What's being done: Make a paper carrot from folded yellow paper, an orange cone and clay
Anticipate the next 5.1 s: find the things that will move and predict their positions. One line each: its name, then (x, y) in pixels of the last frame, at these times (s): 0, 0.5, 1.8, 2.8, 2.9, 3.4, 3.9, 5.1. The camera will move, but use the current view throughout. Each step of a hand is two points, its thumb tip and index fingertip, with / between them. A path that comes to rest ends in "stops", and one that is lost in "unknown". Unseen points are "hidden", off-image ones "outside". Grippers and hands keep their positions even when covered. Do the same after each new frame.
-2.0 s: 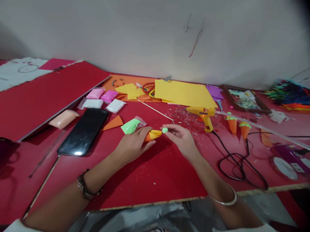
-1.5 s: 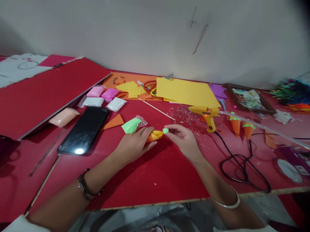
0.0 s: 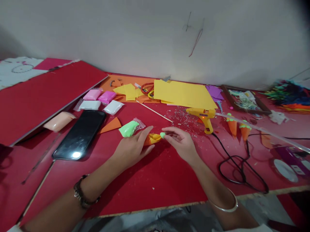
orange paper cone with yellow folded top: (151, 139) (151, 141) (151, 139) (149, 153) (161, 169) stops
plastic packet of green clay: (131, 128) (131, 128) (131, 128) (131, 128) (131, 128) (139, 134) (147, 144) (144, 142)
green clay ball: (163, 135) (162, 136) (163, 131) (164, 137) (159, 144) stops
left hand: (152, 144)/(151, 128) (152, 145)/(153, 128) (154, 145)/(154, 129) (143, 135)/(145, 129) (138, 130)/(138, 120) (144, 137)/(145, 122) (149, 146)/(155, 126) (143, 141)/(148, 122)
right hand: (165, 136)/(163, 130) (163, 138)/(162, 134) (164, 140)/(162, 129) (162, 139)/(162, 123) (163, 139)/(162, 123) (167, 136)/(164, 129) (157, 145)/(150, 143) (171, 132)/(168, 132)

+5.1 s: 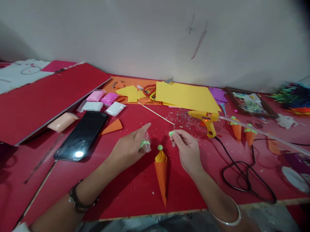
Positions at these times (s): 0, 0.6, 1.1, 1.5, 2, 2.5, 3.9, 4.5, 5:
plastic packet of green clay: (145, 145) (119, 138) stops
small green clay piece: (171, 133) (167, 140) (164, 138) (170, 133) (173, 132) (169, 135) hidden (170, 137) hidden
left hand: (143, 144)/(149, 125) (144, 141)/(150, 129) (145, 141)/(150, 131) (145, 141)/(151, 131) (145, 141)/(151, 133) (145, 142)/(151, 135) (146, 143)/(152, 137) (146, 143)/(153, 137) (165, 184)/(171, 179)
right hand: (172, 135)/(169, 135) (164, 142)/(166, 142) (165, 140)/(165, 138) (169, 136)/(167, 130) (173, 133)/(171, 132) (171, 135)/(164, 133) (168, 137)/(165, 136) (171, 135)/(166, 135) (171, 134)/(170, 133)

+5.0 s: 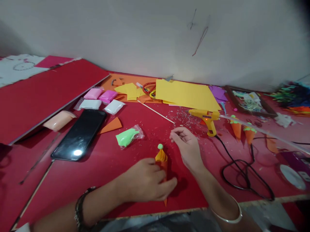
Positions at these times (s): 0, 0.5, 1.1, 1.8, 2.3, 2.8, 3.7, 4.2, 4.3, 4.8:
orange paper cone with yellow folded top: (163, 166) (160, 165) (164, 156) (155, 146) (154, 149) (153, 149) (153, 152) (154, 153) (154, 153) (156, 151)
green clay ball: (160, 146) (158, 139) (162, 133) (146, 125) (153, 127) (154, 128) (157, 130) (158, 131) (158, 131) (164, 134)
small green clay piece: hidden hidden (169, 133) (168, 138) (162, 143) (158, 147) (157, 149) (157, 150) (159, 151) (160, 154)
left hand: (166, 183)/(172, 178) (156, 155)/(152, 150) (163, 157)/(157, 151) (155, 151)/(150, 131) (161, 153)/(154, 130) (162, 154)/(154, 130) (163, 156)/(156, 132) (164, 158)/(158, 133) (164, 158)/(158, 133) (160, 157)/(160, 135)
right hand: (172, 133)/(171, 132) (170, 134)/(169, 132) (171, 135)/(172, 132) (167, 140)/(167, 135) (163, 145)/(162, 142) (160, 150)/(158, 147) (159, 148)/(160, 136) (158, 149)/(160, 136) (159, 150)/(160, 136) (165, 141)/(158, 138)

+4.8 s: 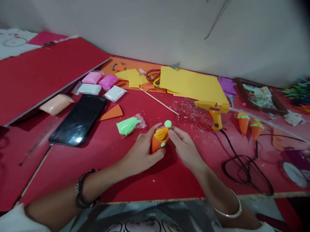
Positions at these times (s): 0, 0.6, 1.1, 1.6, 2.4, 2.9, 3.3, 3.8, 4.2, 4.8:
orange paper cone with yellow folded top: (158, 141) (165, 139) (165, 125) (165, 125) (165, 125) (165, 125) (165, 125) (165, 125) (165, 125) (168, 126)
plastic packet of green clay: (130, 125) (137, 125) (146, 136) (153, 143) (157, 149) (162, 149) (141, 125) (139, 121) (126, 124) (126, 124)
green clay ball: (168, 124) (168, 119) (171, 117) (171, 117) (171, 117) (171, 117) (171, 117) (171, 117) (171, 117) (171, 114)
small green clay piece: (163, 144) (161, 133) hidden hidden hidden hidden hidden hidden hidden hidden
small green clay piece: hidden hidden hidden hidden hidden hidden (174, 121) (174, 130) (178, 127) (182, 124)
left hand: (162, 148)/(163, 125) (144, 132)/(138, 121) (154, 140)/(148, 129) (152, 141)/(160, 121) (156, 147)/(168, 124) (162, 153)/(169, 127) (151, 129)/(144, 107) (143, 126)/(142, 110) (153, 133)/(156, 120) (168, 131)/(167, 113)
right hand: (168, 131)/(161, 128) (174, 124)/(169, 126) (161, 141)/(154, 137) (153, 147)/(151, 140) (155, 147)/(152, 143) (160, 141)/(160, 146) (179, 125)/(173, 124) (169, 132)/(171, 133) (179, 126)/(178, 133) (184, 123)/(179, 120)

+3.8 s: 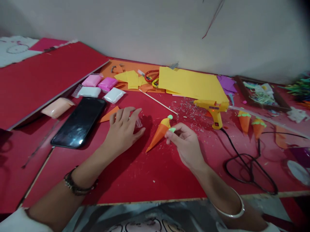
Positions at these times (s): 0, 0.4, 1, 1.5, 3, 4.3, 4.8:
orange paper cone with yellow folded top: (159, 133) (159, 133) (165, 125) (148, 135) (145, 137) stops
plastic packet of green clay: (138, 122) (125, 125) stops
green clay ball: (170, 117) (170, 117) (169, 114) (159, 115) (153, 115) stops
small green clay piece: hidden hidden hidden (156, 128) (143, 127) (144, 128) (145, 128)
small green clay piece: (172, 130) (176, 127) (181, 124) hidden (169, 129) hidden hidden
left hand: (142, 127)/(141, 111) (152, 133)/(155, 120) (167, 131)/(166, 113) (151, 125)/(157, 128) (148, 119)/(155, 128) (150, 121)/(157, 130) (150, 120)/(157, 129)
right hand: (167, 132)/(170, 133) (177, 125)/(177, 133) (183, 123)/(177, 119) (181, 124)/(176, 121) (169, 130)/(167, 127) (170, 130)/(168, 129) (169, 130)/(166, 127)

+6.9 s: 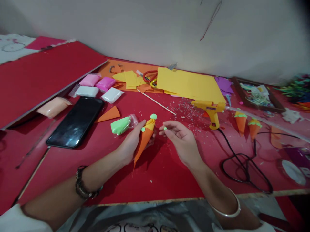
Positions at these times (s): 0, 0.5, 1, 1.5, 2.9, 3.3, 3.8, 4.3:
orange paper cone with yellow folded top: (145, 139) (145, 140) (154, 144) (154, 145) (154, 147) (154, 148) (154, 148) (153, 146)
green clay ball: (154, 117) (152, 117) (154, 118) (155, 119) (158, 120) (157, 120) (159, 121) (158, 118)
small green clay piece: (143, 130) (145, 128) (153, 133) (154, 134) (154, 137) (154, 136) (154, 137) (153, 134)
small green clay piece: (165, 128) (163, 130) (161, 131) (158, 134) stops
left hand: (149, 121)/(156, 130) (147, 120)/(155, 129) (152, 125)/(157, 125) (155, 126)/(158, 128) (157, 128)/(161, 127) (155, 127)/(161, 127) (155, 127)/(161, 127) (152, 125)/(161, 125)
right hand: (166, 130)/(164, 126) (164, 132)/(162, 127) (164, 133)/(161, 129) (160, 136)/(157, 133) (159, 136)/(160, 133) (161, 136)/(161, 133) (159, 137)/(160, 135) (157, 142)/(163, 125)

